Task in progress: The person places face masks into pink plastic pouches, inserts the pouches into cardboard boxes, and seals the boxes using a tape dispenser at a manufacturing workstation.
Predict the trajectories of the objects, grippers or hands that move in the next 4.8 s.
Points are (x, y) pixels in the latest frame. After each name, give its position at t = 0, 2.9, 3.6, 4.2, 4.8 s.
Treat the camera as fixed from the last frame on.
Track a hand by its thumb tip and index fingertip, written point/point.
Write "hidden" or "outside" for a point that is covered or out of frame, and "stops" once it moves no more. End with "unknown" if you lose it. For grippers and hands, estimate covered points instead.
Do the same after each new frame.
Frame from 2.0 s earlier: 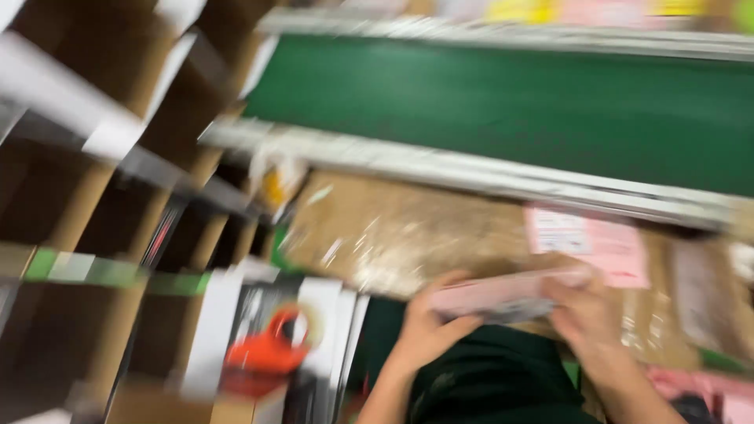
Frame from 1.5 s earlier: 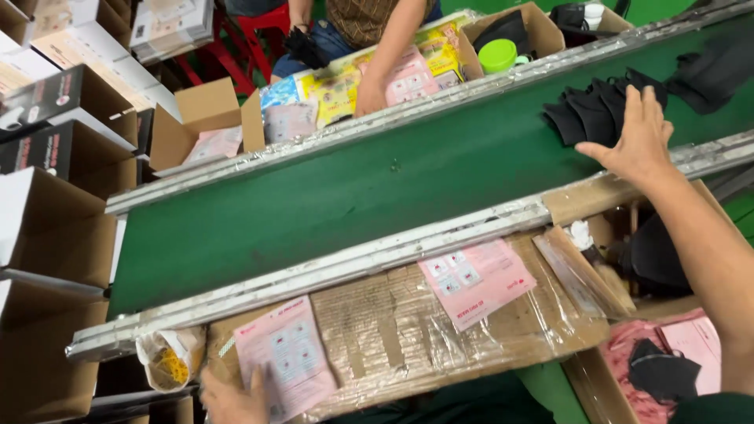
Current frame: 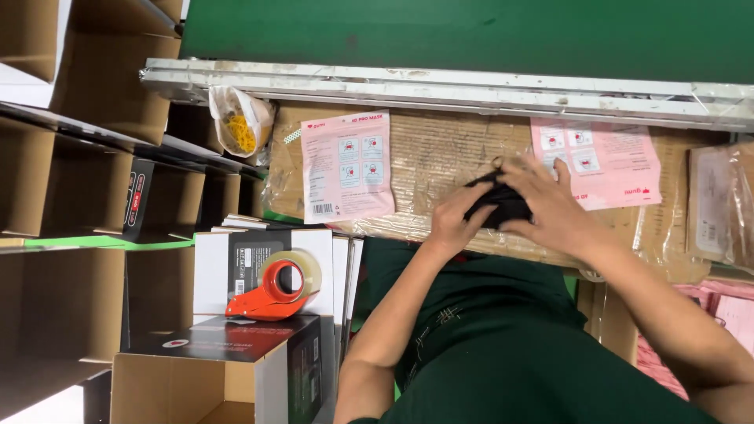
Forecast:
pink plastic mask pouch: (598, 163) (441, 166) (446, 137) (493, 180) (485, 211)
left hand: (493, 209)/(486, 177) (445, 244)/(416, 209) (440, 210)/(426, 176) (495, 256)/(492, 240) (426, 221)/(428, 211)
right hand: (503, 235)/(508, 172) (421, 107)/(400, 107) (495, 207)/(490, 184) (519, 192)/(511, 169) (547, 192)/(553, 164)

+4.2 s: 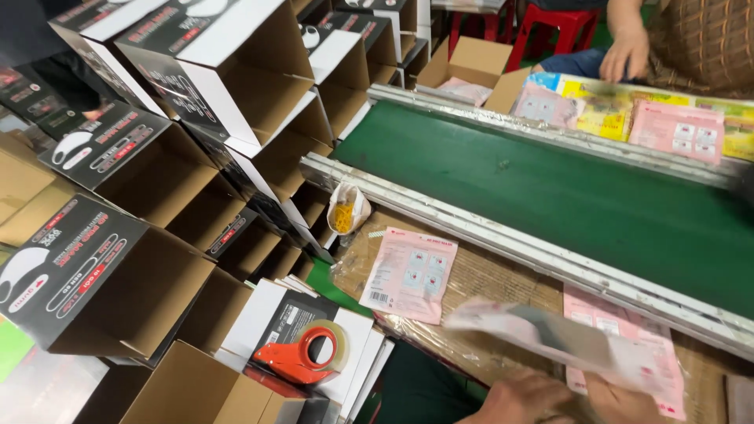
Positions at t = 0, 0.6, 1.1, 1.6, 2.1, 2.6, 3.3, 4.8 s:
pink plastic mask pouch: (560, 339) (560, 338) (567, 366) (561, 380) (422, 284) (429, 263) (443, 261) (443, 261)
left hand: (558, 406)/(558, 385) (506, 338)/(508, 331) (521, 362)/(526, 356) (529, 379)/(528, 379) (405, 267)/(394, 259) (410, 251)/(392, 227) (533, 355)/(534, 334) (509, 347)/(507, 318)
right hand: (585, 358)/(580, 334) (619, 353)/(628, 330) (629, 388)/(624, 386) (602, 395)/(601, 396) (516, 389)/(511, 371) (515, 377)/(509, 367) (538, 382)/(534, 372) outside

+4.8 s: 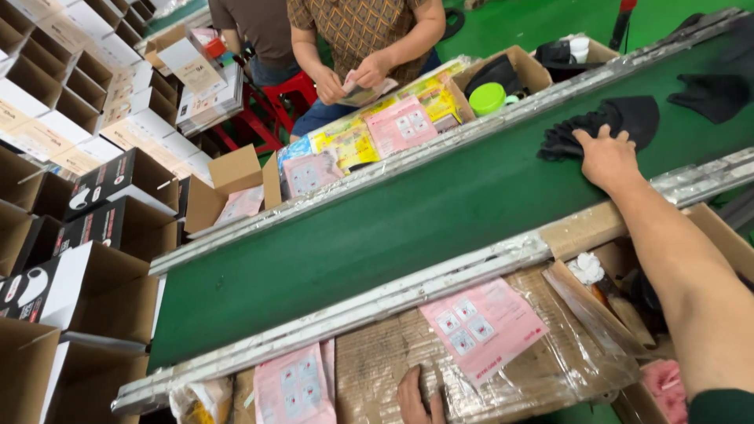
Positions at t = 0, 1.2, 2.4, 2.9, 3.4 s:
stack of black face masks: (598, 127) (431, 398) (456, 377) outside (422, 405)
left hand: (438, 392)/(417, 369) (440, 404)/(419, 377) outside outside/(395, 409) (441, 415)/(416, 390)
right hand: (582, 160)/(578, 131) (480, 415)/(441, 347) (474, 365)/(468, 350) (467, 418)/(455, 401) (451, 410)/(435, 364)

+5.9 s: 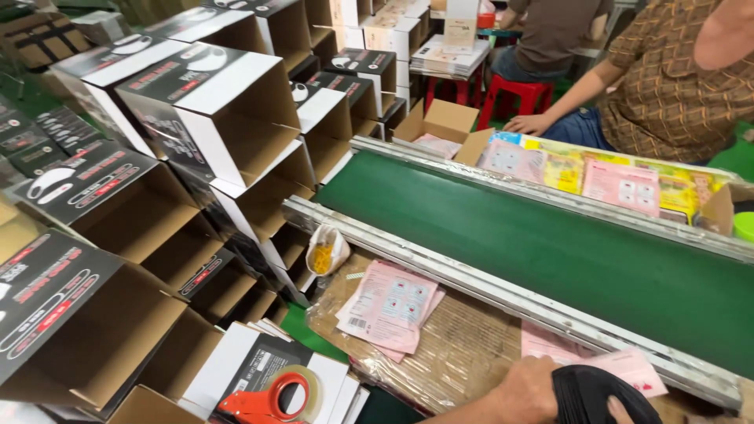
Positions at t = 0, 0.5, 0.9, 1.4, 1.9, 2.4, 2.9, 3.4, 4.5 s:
pink plastic mask pouch: (595, 365) (520, 361) (476, 359) (483, 351) (502, 374) (527, 406) outside (486, 379) (495, 317)

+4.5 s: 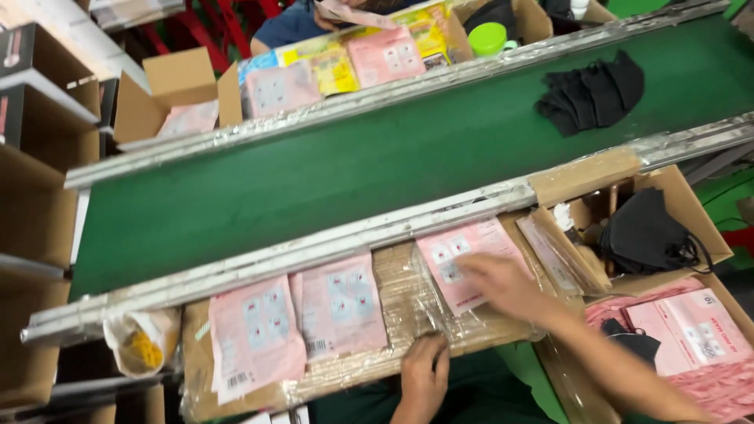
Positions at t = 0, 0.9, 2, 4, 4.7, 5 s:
pink plastic mask pouch: (471, 261) (471, 261) (471, 261) (455, 280) (356, 274) (385, 272)
stack of black face masks: (591, 94) (564, 86) (448, 304) hidden (408, 372) (439, 351)
left hand: (446, 350)/(445, 342) (444, 347)/(443, 335) (446, 315)/(428, 290) (467, 290)/(461, 288) (395, 332)/(380, 311) (424, 330)/(408, 306)
right hand: (469, 275)/(461, 254) (558, 113)/(550, 94) (461, 314)/(451, 275) unknown

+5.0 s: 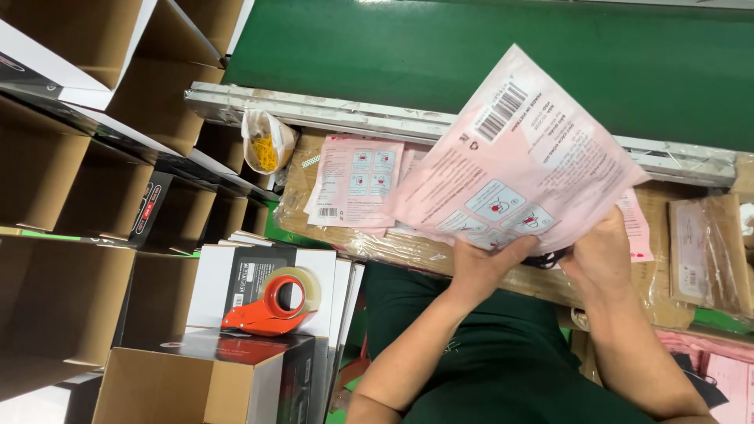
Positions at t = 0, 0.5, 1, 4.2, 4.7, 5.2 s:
pink plastic mask pouch: (518, 165) (567, 155) (567, 226) (383, 177) stops
left hand: (528, 237)/(521, 209) (572, 251)/(571, 226) (521, 246)/(523, 233) unknown
right hand: (553, 208)/(549, 189) (573, 234)/(570, 180) (602, 249)/(606, 229) (456, 184)/(455, 174) unknown

